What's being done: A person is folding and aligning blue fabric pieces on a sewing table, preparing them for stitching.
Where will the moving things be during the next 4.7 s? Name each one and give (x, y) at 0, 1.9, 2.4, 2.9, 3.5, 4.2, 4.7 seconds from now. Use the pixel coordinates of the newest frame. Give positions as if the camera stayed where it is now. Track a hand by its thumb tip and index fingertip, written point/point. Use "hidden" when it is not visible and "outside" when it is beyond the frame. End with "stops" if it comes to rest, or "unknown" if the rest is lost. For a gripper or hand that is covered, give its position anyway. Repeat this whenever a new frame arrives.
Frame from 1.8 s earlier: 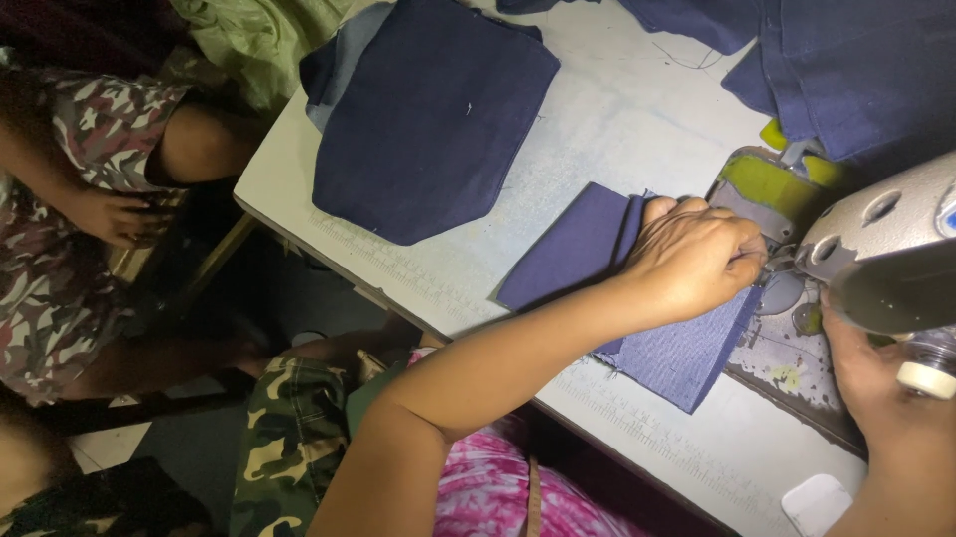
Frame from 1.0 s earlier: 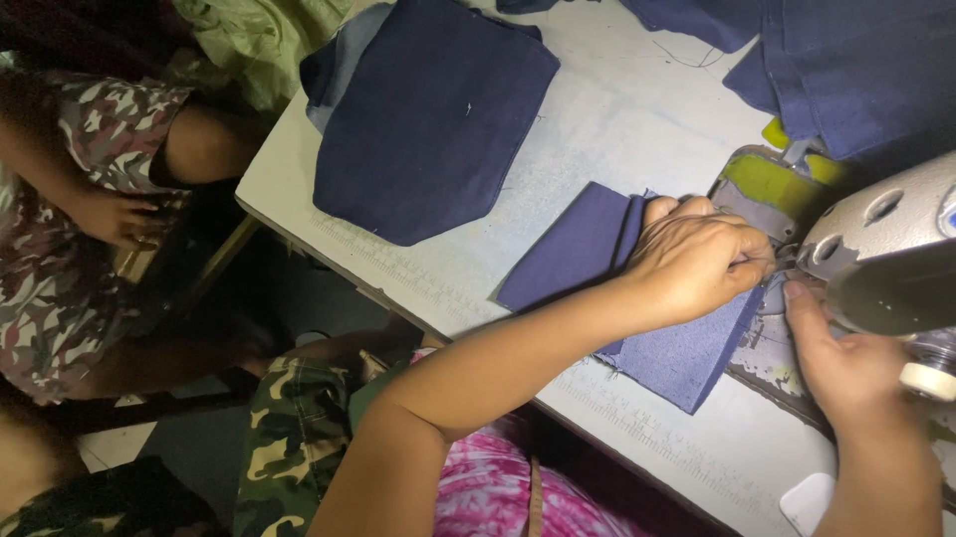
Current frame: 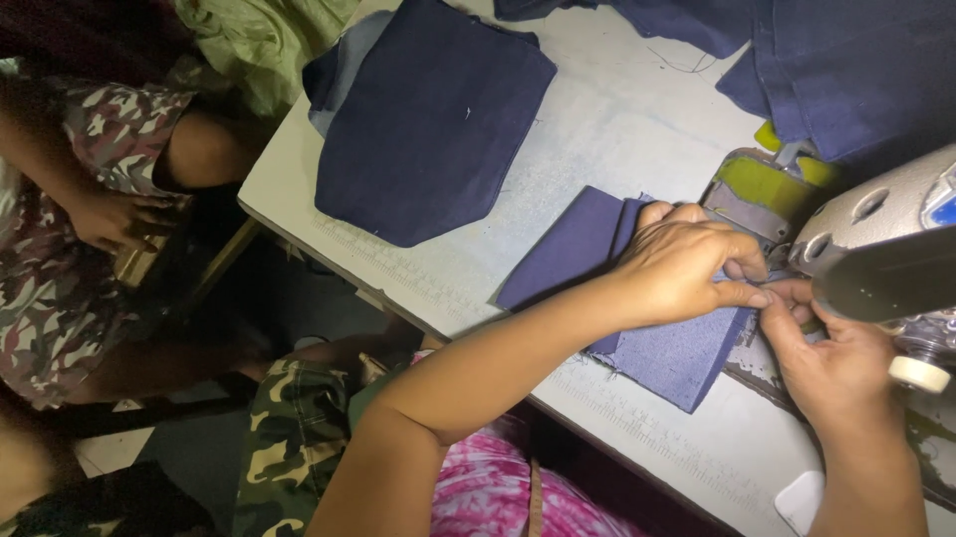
left hand: (769, 300)/(757, 283) (751, 262)/(751, 270) (743, 258)/(742, 267) (752, 262)/(752, 271) (751, 259)/(747, 268) (740, 262)/(742, 270) (758, 273)/(751, 278)

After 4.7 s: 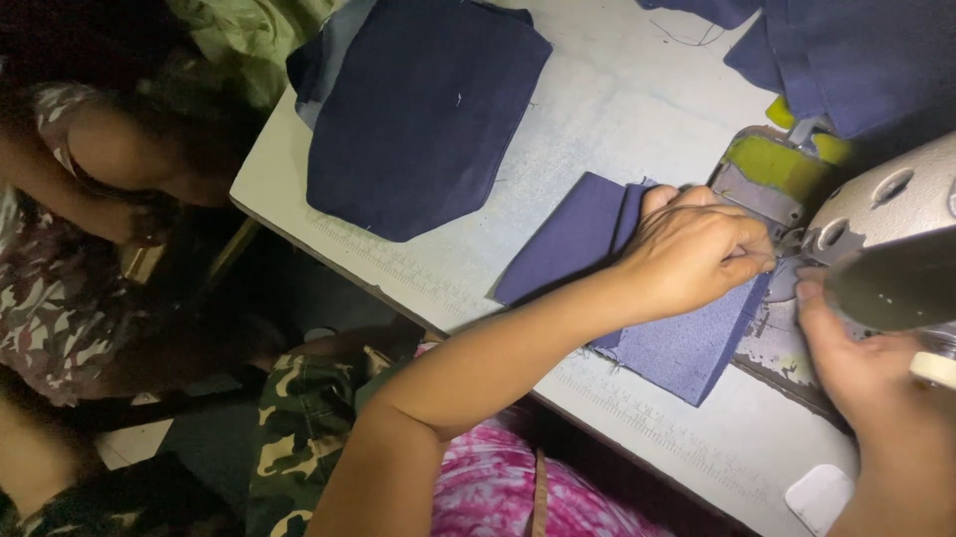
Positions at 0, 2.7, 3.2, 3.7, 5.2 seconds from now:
left hand: (770, 261)/(762, 267) (747, 250)/(752, 257) (766, 252)/(769, 266) stops

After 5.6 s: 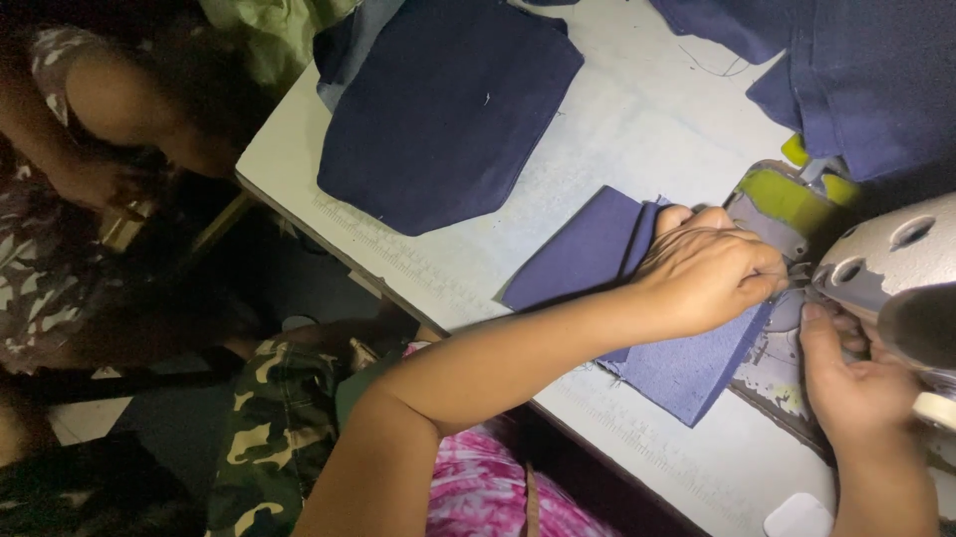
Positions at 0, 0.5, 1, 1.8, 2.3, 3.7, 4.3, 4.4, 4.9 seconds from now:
left hand: (781, 279)/(770, 296) (781, 277)/(764, 286) (778, 292)/(769, 300) (780, 285)/(777, 293) (776, 276)/(769, 288) (766, 273)/(765, 287) (784, 280)/(780, 289) (784, 280)/(780, 290) (784, 233)/(756, 250)
right hand: (816, 309)/(828, 312) (790, 297)/(805, 300) (784, 317)/(792, 322) (815, 305)/(833, 294) (842, 298)/(884, 297) (818, 310)/(850, 336) (807, 306)/(825, 314) (799, 303)/(825, 294) (828, 304)/(843, 304)

